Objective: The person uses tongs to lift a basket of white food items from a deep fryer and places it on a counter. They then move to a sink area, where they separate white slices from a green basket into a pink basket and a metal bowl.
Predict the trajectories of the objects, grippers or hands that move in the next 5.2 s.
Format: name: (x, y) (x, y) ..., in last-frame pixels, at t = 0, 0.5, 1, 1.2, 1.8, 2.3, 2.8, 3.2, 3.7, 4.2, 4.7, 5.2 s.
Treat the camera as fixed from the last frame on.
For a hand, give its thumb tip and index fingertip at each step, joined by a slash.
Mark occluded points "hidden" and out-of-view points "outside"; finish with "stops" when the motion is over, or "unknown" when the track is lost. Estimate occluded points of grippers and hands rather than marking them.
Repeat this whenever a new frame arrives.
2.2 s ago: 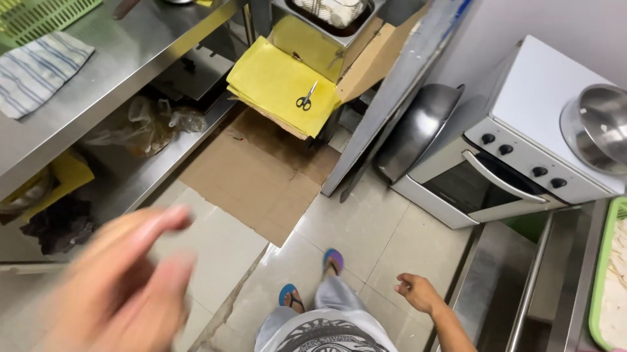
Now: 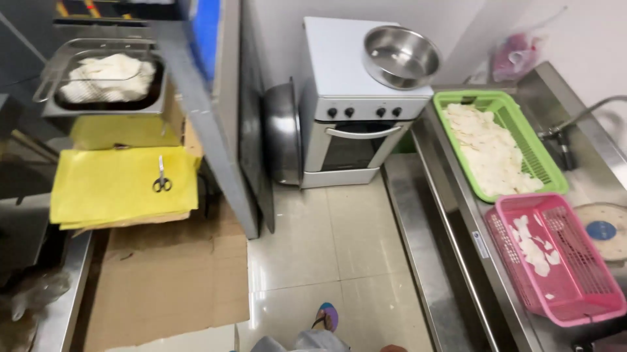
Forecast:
stack of white slices: hidden hidden hidden hidden hidden hidden (457, 132) (460, 128) (516, 145) (565, 225) (566, 228) (565, 216)
thin white slice: hidden hidden hidden hidden hidden hidden hidden hidden hidden hidden (596, 251) outside

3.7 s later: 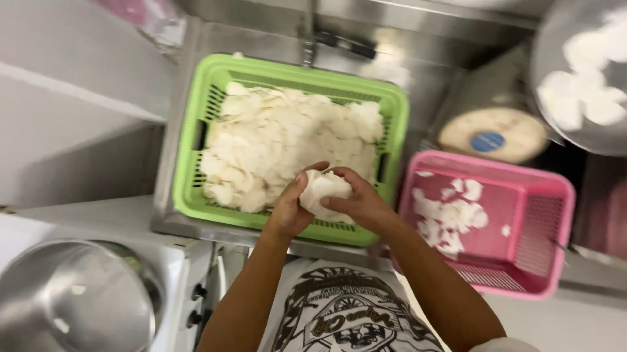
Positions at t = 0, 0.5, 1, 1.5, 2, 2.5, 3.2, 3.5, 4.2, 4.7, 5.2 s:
stack of white slices: (324, 194) (473, 238) (478, 241) (464, 231) (483, 238) (490, 241) (512, 225) (550, 214) (552, 149) (546, 156) (556, 194)
thin white slice: hidden hidden (528, 241) (601, 181) hidden hidden hidden hidden hidden hidden hidden
left hand: (301, 170)/(325, 165) (475, 229)/(474, 221) (487, 230)/(474, 221) (469, 233)/(461, 211) (494, 238)/(489, 227) (497, 229)/(497, 224) (524, 215)/(515, 202) (572, 202)/(556, 192) (564, 140)/(555, 131) (576, 142)/(549, 140) (569, 189)/(547, 181)
right hand: (318, 204)/(325, 177) (498, 225)/(499, 220) (528, 237)/(524, 219) (605, 178)/(617, 175) (494, 223)/(491, 211) (523, 217)/(515, 205) (613, 158)/(619, 148) (573, 180)/(577, 159) (625, 72)/(609, 82) outside (579, 183)/(579, 165)

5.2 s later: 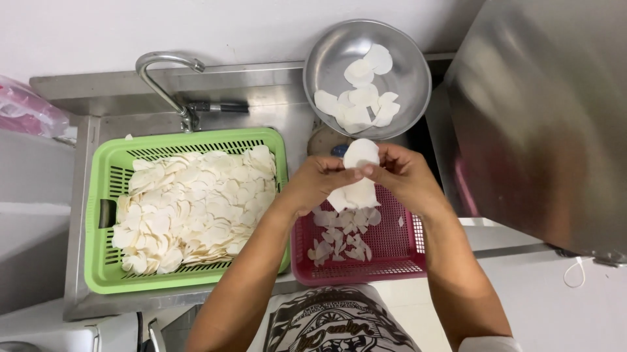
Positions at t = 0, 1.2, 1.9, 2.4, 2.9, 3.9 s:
stack of white slices: (357, 179) (326, 194) (321, 213) (319, 225) (350, 231) (301, 133)
small clump of white slices: hidden (379, 242) (379, 242) (379, 239) (388, 230) (396, 85)
left hand: (360, 172)/(355, 171) (331, 193)/(328, 167) (326, 210)/(324, 188) (321, 219)/(319, 202) (360, 224)/(357, 213) (303, 128)/(302, 126)
right hand: (363, 166)/(362, 153) (378, 70)/(397, 75) (377, 122)/(383, 116) (378, 242)/(385, 224) (380, 231)/(384, 220) (388, 73)/(392, 60)

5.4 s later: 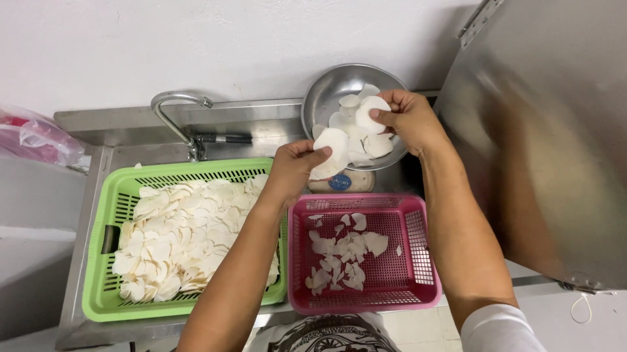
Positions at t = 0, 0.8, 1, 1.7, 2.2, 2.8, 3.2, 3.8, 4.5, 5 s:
stack of white slices: (329, 154) (318, 166) (326, 164) (324, 171) (332, 167) (334, 163) (338, 157) (332, 171) (321, 166) (345, 150)
left hand: (332, 150)/(329, 149) (319, 162)/(317, 162) (328, 157)/(327, 161) (324, 158)/(325, 159) (328, 156)/(327, 154) (340, 159)/(329, 136) (346, 156)/(337, 135) (339, 168)/(329, 147) (331, 170)/(319, 151) (348, 138)/(347, 132)
right hand: (369, 109)/(371, 104) (370, 100)/(385, 109) (350, 131)/(352, 127) (374, 100)/(378, 114) (350, 147)/(349, 130) (341, 149)/(347, 137) (353, 142)/(354, 130) (371, 97)/(374, 125) (357, 135)/(359, 120) (367, 145)/(373, 129)

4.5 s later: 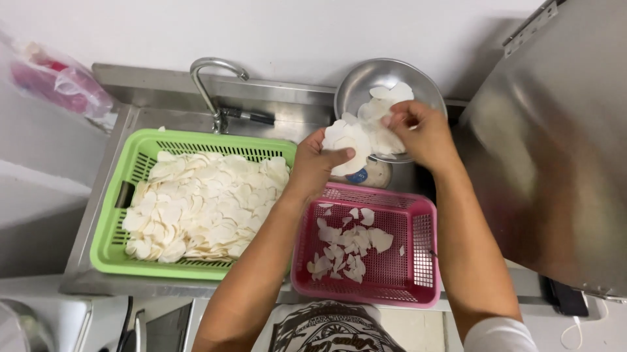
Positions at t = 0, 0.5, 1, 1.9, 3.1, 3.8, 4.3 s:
stack of white slices: (347, 148) (371, 136) (362, 127) (385, 138) (362, 117) (382, 122) (378, 116)
left hand: (357, 152)/(347, 133) (377, 124)/(376, 120) (367, 120)/(369, 114) (396, 132)/(386, 123) (368, 113)/(363, 101) (388, 111)/(391, 113) (379, 110)/(383, 115)
right hand: (385, 124)/(389, 110) (394, 135)/(401, 121) (399, 115)/(418, 102) (393, 149)/(401, 136) (399, 106)/(401, 105) (394, 114)/(398, 107) (403, 105)/(400, 111)

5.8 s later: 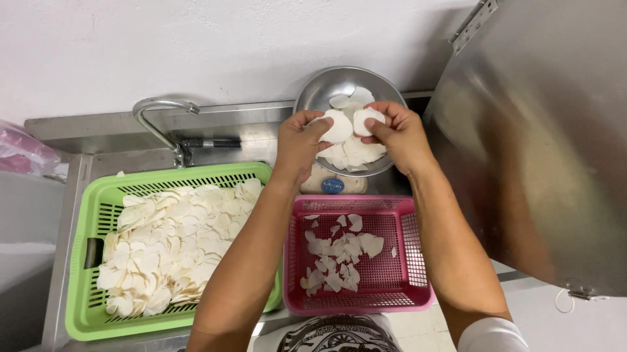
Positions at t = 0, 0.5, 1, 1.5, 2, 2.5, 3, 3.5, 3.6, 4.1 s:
stack of white slices: (334, 127) (337, 126) (338, 130) (343, 127) (347, 130) (341, 131) (329, 140) (336, 124) hidden hidden
white slice fragment: hidden hidden hidden hidden hidden (385, 111) (400, 193) (395, 249) (394, 257) (398, 257)
left hand: (333, 120)/(327, 117) (335, 118)/(330, 118) (341, 127)/(338, 123) (340, 125)/(339, 127) (342, 125)/(343, 128) (342, 127)/(341, 129) (338, 139)/(336, 130) (346, 124)/(341, 126) (351, 120)/(341, 130) (349, 124)/(341, 140)
right hand: (363, 122)/(363, 110) (363, 110)/(381, 114) (363, 112)/(370, 106) (356, 114)/(361, 109) (356, 127)/(364, 138) (390, 128)/(394, 120) (402, 202)/(403, 198) (398, 260)/(396, 258) (398, 270)/(397, 270) (402, 269)/(402, 273)

